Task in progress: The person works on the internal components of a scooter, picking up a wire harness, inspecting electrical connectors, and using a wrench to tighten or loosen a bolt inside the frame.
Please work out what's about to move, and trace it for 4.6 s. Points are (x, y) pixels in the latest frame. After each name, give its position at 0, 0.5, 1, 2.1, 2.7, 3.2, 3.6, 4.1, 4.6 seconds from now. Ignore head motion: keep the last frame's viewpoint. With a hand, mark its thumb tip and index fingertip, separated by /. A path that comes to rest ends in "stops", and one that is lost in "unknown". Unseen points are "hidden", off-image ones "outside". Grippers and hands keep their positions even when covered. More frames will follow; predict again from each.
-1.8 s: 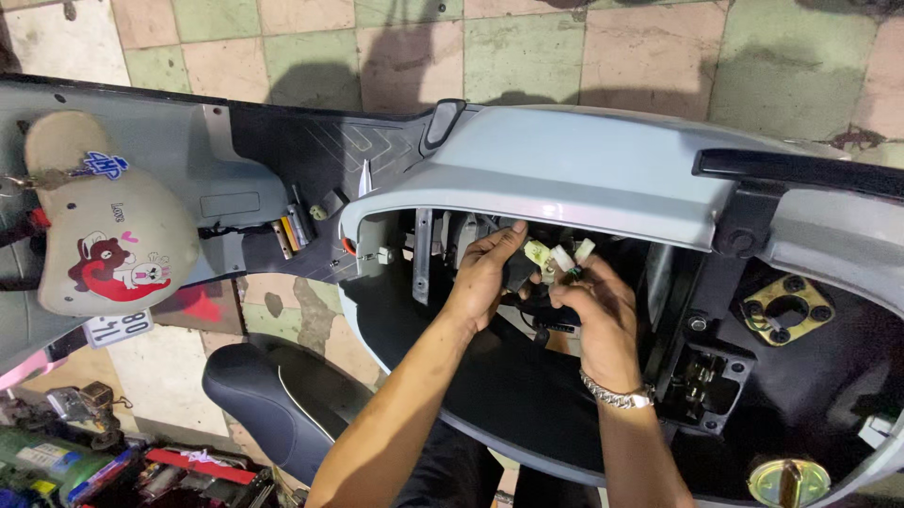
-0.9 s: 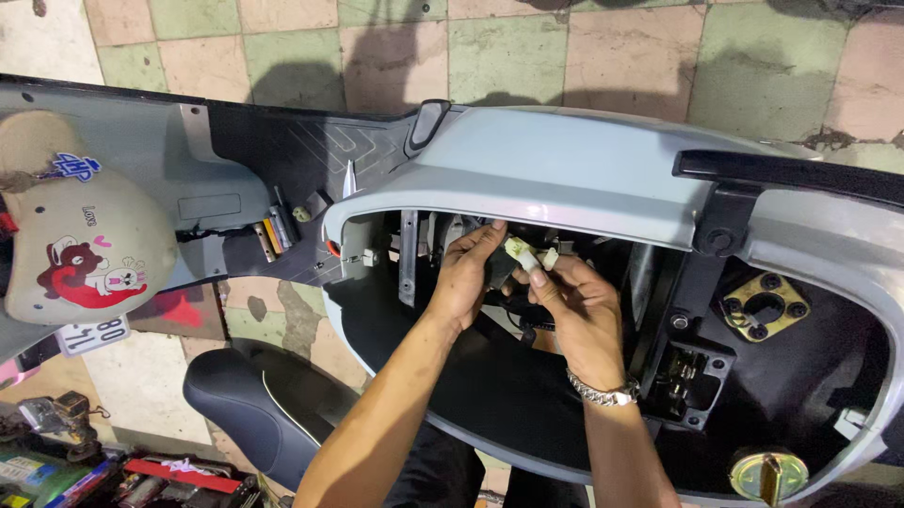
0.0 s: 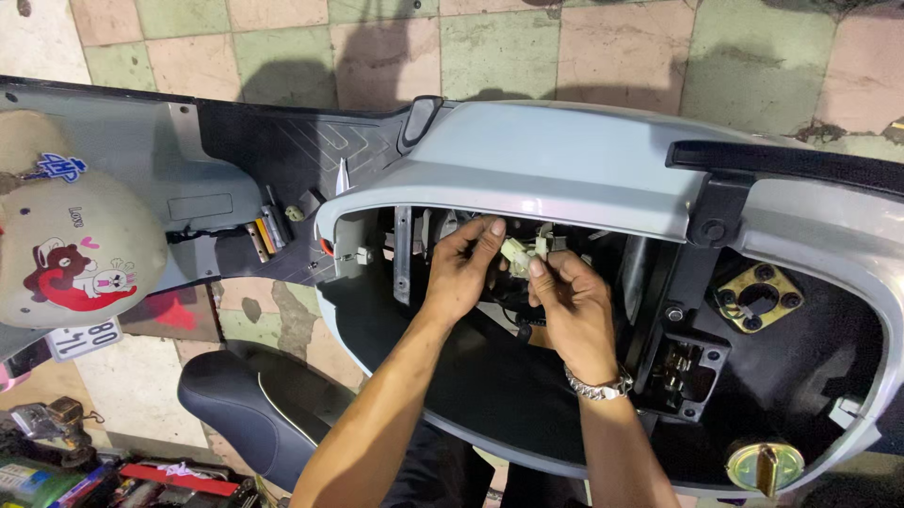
left hand: (502, 226)/(510, 233) (505, 231)/(509, 222) (493, 235)/(501, 217) (477, 225)/(517, 216) (478, 223)/(512, 213) (481, 217)/(506, 201) (485, 213)/(521, 206) (487, 216)/(522, 215) (486, 218)/(521, 221)
right hand: (530, 263)/(528, 275) (537, 262)/(526, 264) (522, 272)/(533, 263) (526, 280)/(540, 271) (530, 276)/(535, 258) (537, 261)/(529, 261) (538, 263)/(524, 273) (538, 265)/(526, 279) (535, 267)/(526, 285)

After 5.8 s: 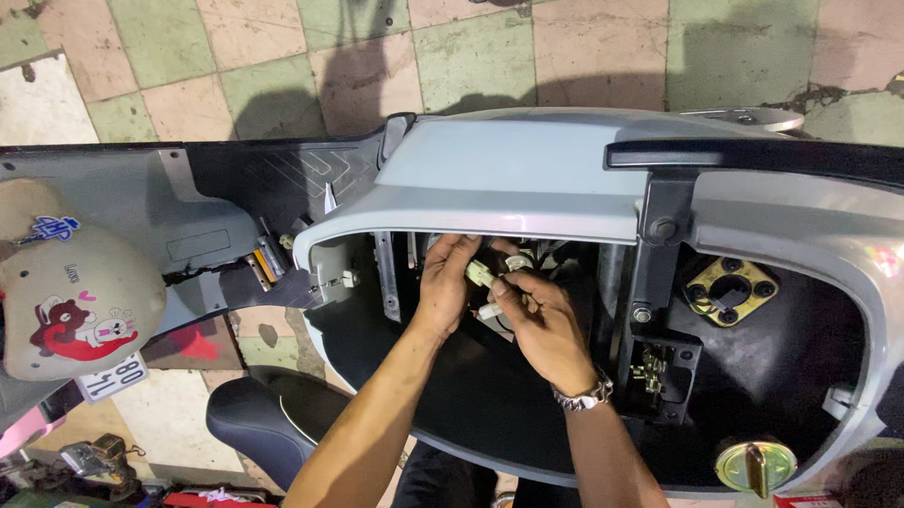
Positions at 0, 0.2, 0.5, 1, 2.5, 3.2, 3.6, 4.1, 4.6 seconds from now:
black ignition module with pale yellow socket: (476, 268) (477, 274) (482, 277) (485, 285) (512, 293) (514, 295) (520, 290) (516, 297) (534, 284)
wire harness with white connectors: (489, 279) (489, 282) (493, 285) (494, 289) (499, 270) (498, 274) (503, 273) (497, 275) (521, 277)
left hand: (474, 236)/(492, 231) (479, 238)/(492, 229) (483, 242)/(490, 225) (483, 244)/(489, 227) (489, 271)/(492, 261) (490, 270)/(491, 261) (494, 273)/(494, 266) (487, 273)/(486, 277) (508, 295)/(521, 269)
right hand: (494, 287)/(493, 293) (495, 289)/(495, 292) (500, 290)/(498, 293) (491, 288)/(487, 292) (481, 314)/(506, 278) (491, 313)/(507, 278) (495, 295)/(519, 274) (483, 310)/(513, 277) (552, 263)/(534, 261)

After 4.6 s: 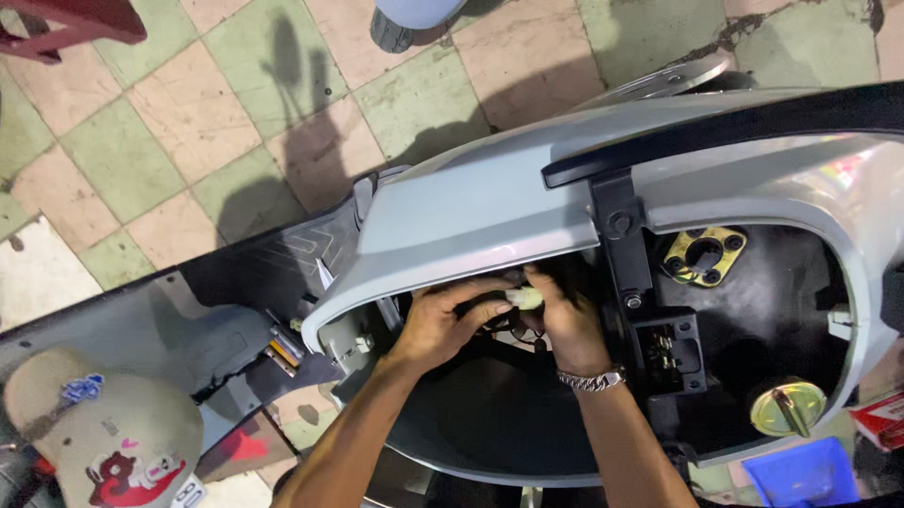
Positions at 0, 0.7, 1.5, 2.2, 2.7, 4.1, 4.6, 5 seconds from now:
left hand: (505, 317)/(509, 290) (511, 300)/(512, 279) (510, 309)/(510, 291) (512, 345)/(518, 298) outside outside outside outside
right hand: (538, 272)/(523, 274) (534, 263)/(519, 285) (531, 263)/(519, 265) (531, 285)/(519, 292) outside/(305, 498) outside outside outside

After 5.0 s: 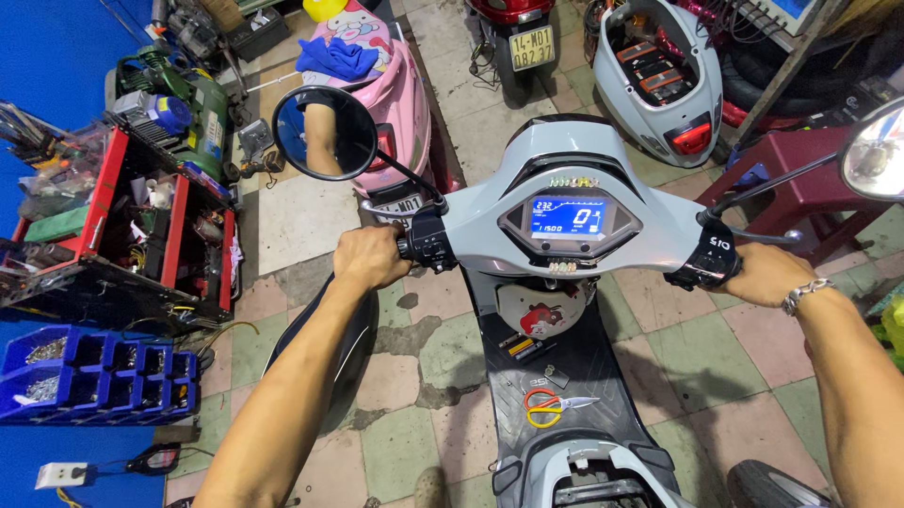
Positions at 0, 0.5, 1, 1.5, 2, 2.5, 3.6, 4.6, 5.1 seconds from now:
left hand: (406, 264)/(396, 242) (407, 263)/(396, 243) (404, 260)/(394, 197) (400, 265)/(387, 224) (403, 265)/(387, 231) (403, 265)/(386, 228) (405, 263)/(388, 226) stops
right hand: (707, 288)/(718, 262) (707, 286)/(718, 266) (704, 289)/(717, 257) (682, 300)/(722, 255) (682, 300)/(720, 257) (683, 300)/(727, 252) (682, 294)/(734, 243) stops

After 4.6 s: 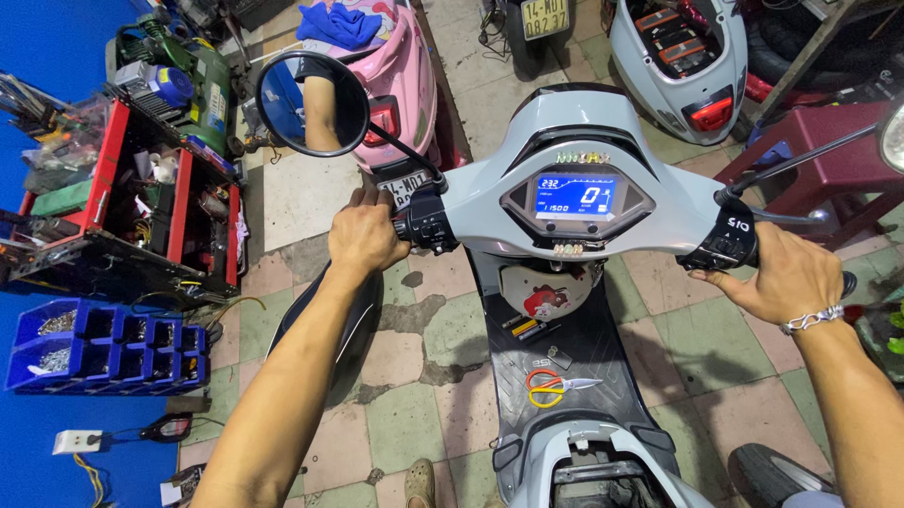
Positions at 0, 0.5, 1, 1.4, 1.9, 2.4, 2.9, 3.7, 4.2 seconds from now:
left hand: (403, 244)/(385, 200) (401, 242)/(387, 198) (402, 246)/(383, 211) (403, 244)/(386, 206) (403, 239)/(386, 184) (403, 243)/(391, 226) (408, 244)/(397, 199) (545, 492)/(553, 490) outside
right hand: (696, 281)/(751, 230) (695, 273)/(754, 229) (696, 284)/(735, 243) (696, 282)/(749, 243) (728, 264)/(762, 226) (750, 252)/(760, 250) (726, 283)/(785, 239) outside outside

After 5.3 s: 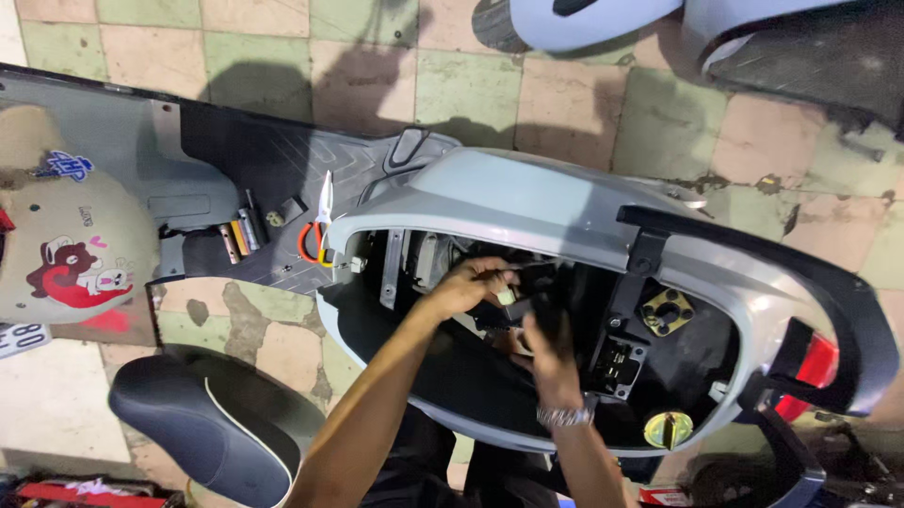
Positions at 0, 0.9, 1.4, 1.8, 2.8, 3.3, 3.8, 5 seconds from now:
black ignition module with pale yellow socket: (511, 302) (505, 315) (498, 322) stops
wire harness with white connectors: (504, 289) (504, 299) (496, 307) (493, 315) (495, 309) (494, 313) (499, 314) (499, 319)
left hand: (504, 274)/(508, 271) (518, 351)/(486, 294) (514, 357)/(492, 298) (517, 364)/(486, 298) (520, 351)/(490, 303) (528, 338)/(495, 305) stops
right hand: (531, 317)/(556, 303) (521, 310)/(506, 306) (508, 294)/(503, 301) (500, 298)/(499, 301) (503, 295)/(498, 296) (500, 299)/(488, 306) (505, 292)/(493, 299) (503, 297)/(503, 309)

